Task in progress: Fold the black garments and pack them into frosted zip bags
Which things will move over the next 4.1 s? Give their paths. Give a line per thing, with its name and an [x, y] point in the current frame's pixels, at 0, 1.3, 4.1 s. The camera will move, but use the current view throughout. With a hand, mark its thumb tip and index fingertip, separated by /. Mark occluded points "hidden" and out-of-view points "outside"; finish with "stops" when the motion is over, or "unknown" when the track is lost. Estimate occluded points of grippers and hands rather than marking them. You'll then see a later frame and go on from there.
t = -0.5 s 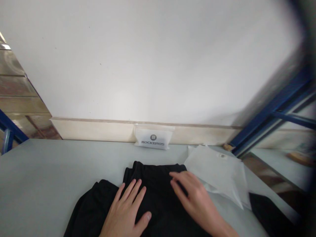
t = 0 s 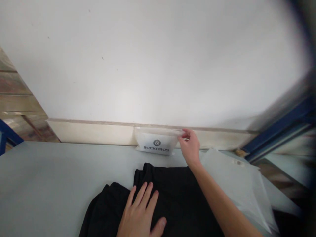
frosted ROCKBROS zip bag: [157, 142] outside [237, 195]
left hand: [165, 218]/[159, 192] [142, 226]/[145, 233] outside/[157, 208]
right hand: [178, 132]/[180, 129] [189, 227]/[182, 234] outside/[181, 214]

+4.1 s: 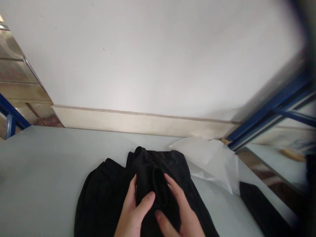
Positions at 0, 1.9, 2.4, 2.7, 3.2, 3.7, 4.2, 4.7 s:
black cycling shorts: [156, 191] [160, 142] [154, 169] [150, 184] [145, 204] [144, 220] [141, 218] [140, 206]
left hand: [150, 189]/[146, 172] [84, 129]/[88, 127] unknown

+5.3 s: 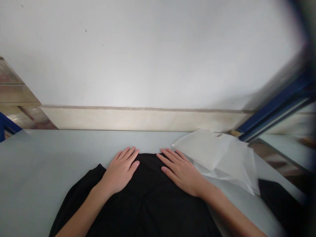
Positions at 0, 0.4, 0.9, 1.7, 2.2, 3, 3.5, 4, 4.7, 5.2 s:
black cycling shorts: [143, 204] [147, 212] [147, 208] [146, 212] [146, 212] [147, 208] [147, 210] [149, 208] [157, 204] [162, 201]
left hand: [138, 161]/[139, 150] [139, 157]/[138, 146] [124, 156]/[125, 147] [122, 158]/[123, 148] [123, 158]/[124, 148] [123, 158]/[124, 148] [123, 156]/[124, 148] [133, 159]/[133, 152] [132, 181]/[136, 183] [137, 191]/[140, 186]
right hand: [163, 168]/[157, 155] [167, 160]/[161, 152] [169, 162]/[162, 154] [168, 162]/[161, 154] [168, 163]/[161, 154] [168, 162]/[161, 154] [169, 161]/[164, 152] [177, 161]/[171, 154] [203, 174]/[196, 178] unknown

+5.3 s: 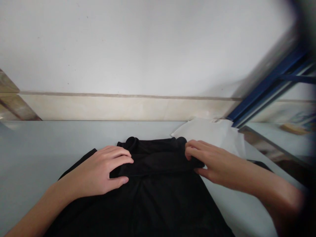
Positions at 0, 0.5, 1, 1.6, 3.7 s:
black cycling shorts: [153, 184] [150, 174] [151, 171] [158, 189] [155, 186]
left hand: [126, 175]/[133, 166] [124, 147]/[125, 144] [123, 152]/[124, 154] [146, 181]/[154, 160] unknown
right hand: [199, 166]/[189, 164] [181, 157]/[173, 141] [189, 154]/[182, 154] [177, 181]/[165, 162] [203, 187]/[192, 162]

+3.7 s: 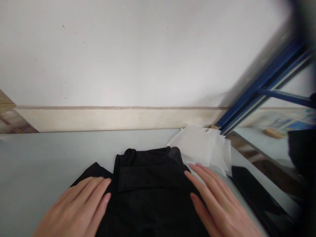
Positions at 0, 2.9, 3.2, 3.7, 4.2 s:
black cycling shorts: [149, 197] [139, 202] [143, 198] [133, 199] [169, 204]
right hand: [191, 196]/[181, 173] [139, 184]/[137, 180] [158, 182]/[149, 174] unknown

